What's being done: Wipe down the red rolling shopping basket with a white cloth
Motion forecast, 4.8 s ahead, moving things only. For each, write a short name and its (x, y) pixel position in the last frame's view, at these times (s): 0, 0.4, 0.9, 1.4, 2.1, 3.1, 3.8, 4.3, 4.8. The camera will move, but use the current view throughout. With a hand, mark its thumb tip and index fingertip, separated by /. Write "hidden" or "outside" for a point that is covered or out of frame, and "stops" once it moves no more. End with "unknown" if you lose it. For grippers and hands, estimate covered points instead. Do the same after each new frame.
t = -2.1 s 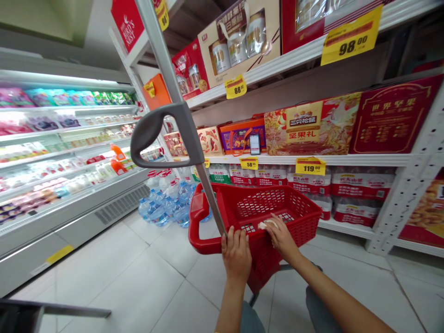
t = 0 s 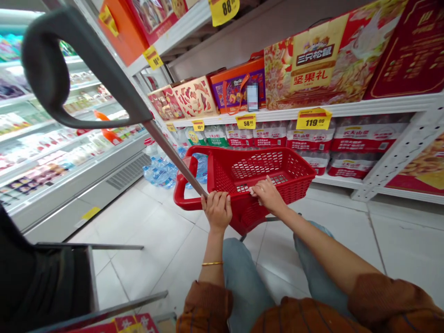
red rolling shopping basket: (246, 178) (245, 180) (246, 178) (244, 178) (244, 179) (241, 183) stops
white cloth: (253, 191) (260, 188) (247, 191) (256, 193) (244, 195) (275, 197) (259, 198) (281, 195) (259, 198)
left hand: (228, 197)/(228, 193) (224, 198)/(224, 194) (244, 196)/(243, 184) (246, 196)/(244, 191) (241, 197)/(242, 195) (237, 199)/(236, 197) (255, 198)/(252, 187) (255, 198)/(254, 195) (254, 199)/(253, 198)
right hand: (254, 193)/(249, 191) (261, 190)/(256, 187) (253, 200)/(243, 190) (261, 196)/(254, 192) (250, 199)/(240, 191) (278, 198)/(270, 192) (264, 199)/(258, 196) (284, 197)/(276, 190) (261, 202)/(257, 196)

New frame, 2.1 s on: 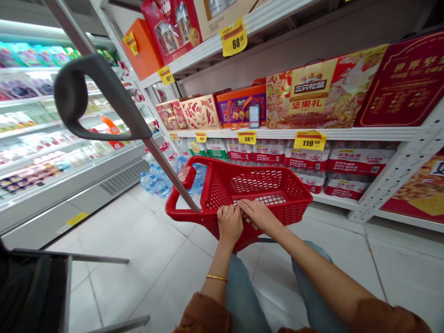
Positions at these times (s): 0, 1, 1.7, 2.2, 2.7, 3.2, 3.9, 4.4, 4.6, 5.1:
red rolling shopping basket: (243, 192) (240, 196) (239, 195) (238, 197) (237, 196) (237, 197) stops
white cloth: (242, 209) (273, 213) (257, 213) (279, 212) (257, 213) (272, 216) (261, 218) (283, 221) (289, 222) (288, 225)
left hand: (239, 211)/(240, 209) (235, 213)/(234, 211) (253, 213)/(250, 201) (253, 213)/(252, 210) (252, 214)/(251, 213) (255, 215)/(251, 213) (253, 216)/(250, 215) (251, 217)/(249, 215) (250, 217)/(248, 216) (267, 224)/(266, 212)
right hand: (248, 213)/(238, 204) (275, 214)/(268, 208) (262, 215)/(256, 211) (282, 213)/(274, 206) (259, 217)/(255, 211) (273, 217)/(270, 211) (264, 220)/(259, 214) (283, 220)/(276, 214) (289, 222)/(282, 215) (290, 225)/(283, 218)

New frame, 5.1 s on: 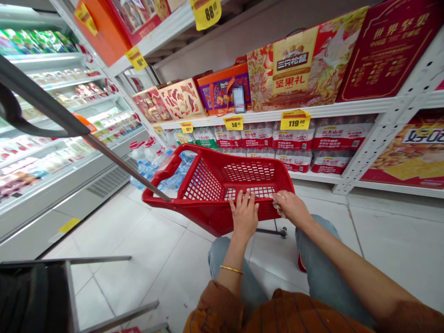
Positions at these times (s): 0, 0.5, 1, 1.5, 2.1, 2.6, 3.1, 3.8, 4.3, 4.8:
red rolling shopping basket: (223, 184) (221, 187) (221, 187) (220, 186) (220, 185) (222, 185) (223, 186) (230, 180) (235, 176) (234, 176)
white cloth: (276, 203) (270, 213) (279, 217) (269, 215) (282, 218) (276, 219) (282, 217) (271, 218) (270, 218) (275, 215)
left hand: (256, 204)/(255, 194) (264, 208)/(261, 208) (263, 208)/(260, 209) (260, 209)/(258, 211) (261, 210)/(257, 212) (260, 212)/(257, 213) (260, 211)/(257, 213) (252, 206)/(249, 209) (265, 210)/(267, 212) (269, 212)/(268, 211)
right hand: (279, 203)/(272, 197) (272, 212)/(267, 207) (278, 216)/(271, 208) (272, 220)/(265, 210) (282, 220)/(273, 210) (275, 222)/(267, 211) (284, 220)/(274, 213) (274, 221)/(267, 214) (273, 220)/(266, 214) (279, 216)/(270, 211)

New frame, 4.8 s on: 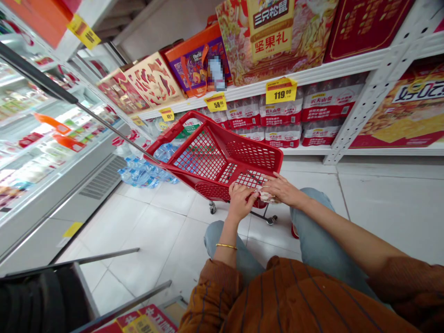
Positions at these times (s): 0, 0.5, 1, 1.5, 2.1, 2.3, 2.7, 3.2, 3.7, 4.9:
white cloth: (264, 194) (266, 193) (265, 195) (261, 197) (273, 187) (271, 187) (266, 188) (262, 199) (267, 194) (267, 191)
left hand: (257, 193)/(257, 192) (255, 191)/(255, 194) (257, 191)/(256, 193) (256, 191)/(255, 193) (256, 192)/(255, 195) (256, 193)/(255, 195) (256, 193)/(256, 195) (255, 194)/(255, 197) (254, 195)/(253, 198) (245, 198)/(245, 204)
right hand: (268, 195)/(259, 191) (269, 193)/(258, 187) (266, 195)/(260, 192) (264, 197)/(257, 193) (272, 187)/(266, 182) unknown

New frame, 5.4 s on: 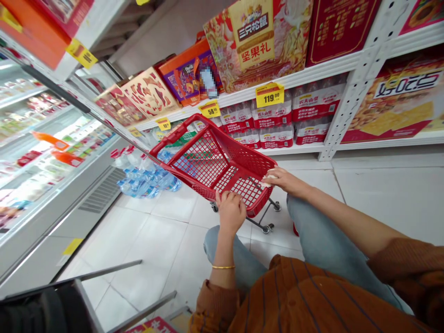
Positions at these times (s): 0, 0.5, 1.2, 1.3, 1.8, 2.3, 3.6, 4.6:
white cloth: (266, 182) (264, 191) (264, 188) (264, 189) (269, 176) (266, 186) (278, 188) (260, 198)
left hand: (243, 200)/(244, 199) (263, 199)/(258, 202) (263, 198)/(260, 201) (263, 198)/(261, 201) (262, 198)/(259, 202) (260, 202)/(257, 207) (266, 198)/(270, 185) (266, 191)/(272, 182)
right hand: (270, 182)/(261, 182) (271, 192)/(260, 191) (271, 188)/(261, 185) (270, 191)/(260, 189) (273, 180)/(263, 179) (272, 186)/(261, 186) (280, 186)/(280, 179) (263, 202)/(261, 191)

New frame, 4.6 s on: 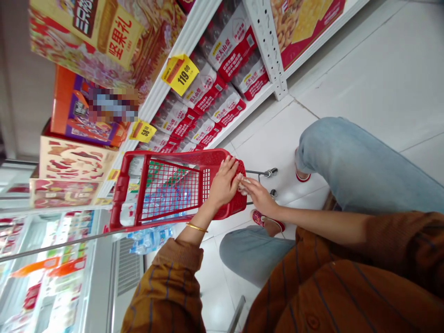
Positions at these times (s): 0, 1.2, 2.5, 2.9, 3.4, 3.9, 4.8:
red rolling shopping basket: (184, 188) (189, 188) (189, 189) (189, 187) (188, 185) (188, 185) (191, 183)
white cloth: (242, 185) (239, 178) (239, 182) (237, 173) (232, 168) (238, 166) (241, 168)
left hand: (240, 177)/(240, 163) (241, 204)/(236, 186) (240, 198)/(223, 192) (237, 193)/(221, 182) (233, 180)/(221, 173) (233, 183)/(221, 175) (236, 185)/(223, 174)
right hand: (247, 187)/(238, 178) (245, 189)/(236, 179) (244, 192)/(235, 186) (244, 182)/(235, 172) (237, 181)/(228, 171) (244, 173)/(235, 165) (246, 174)/(237, 167)

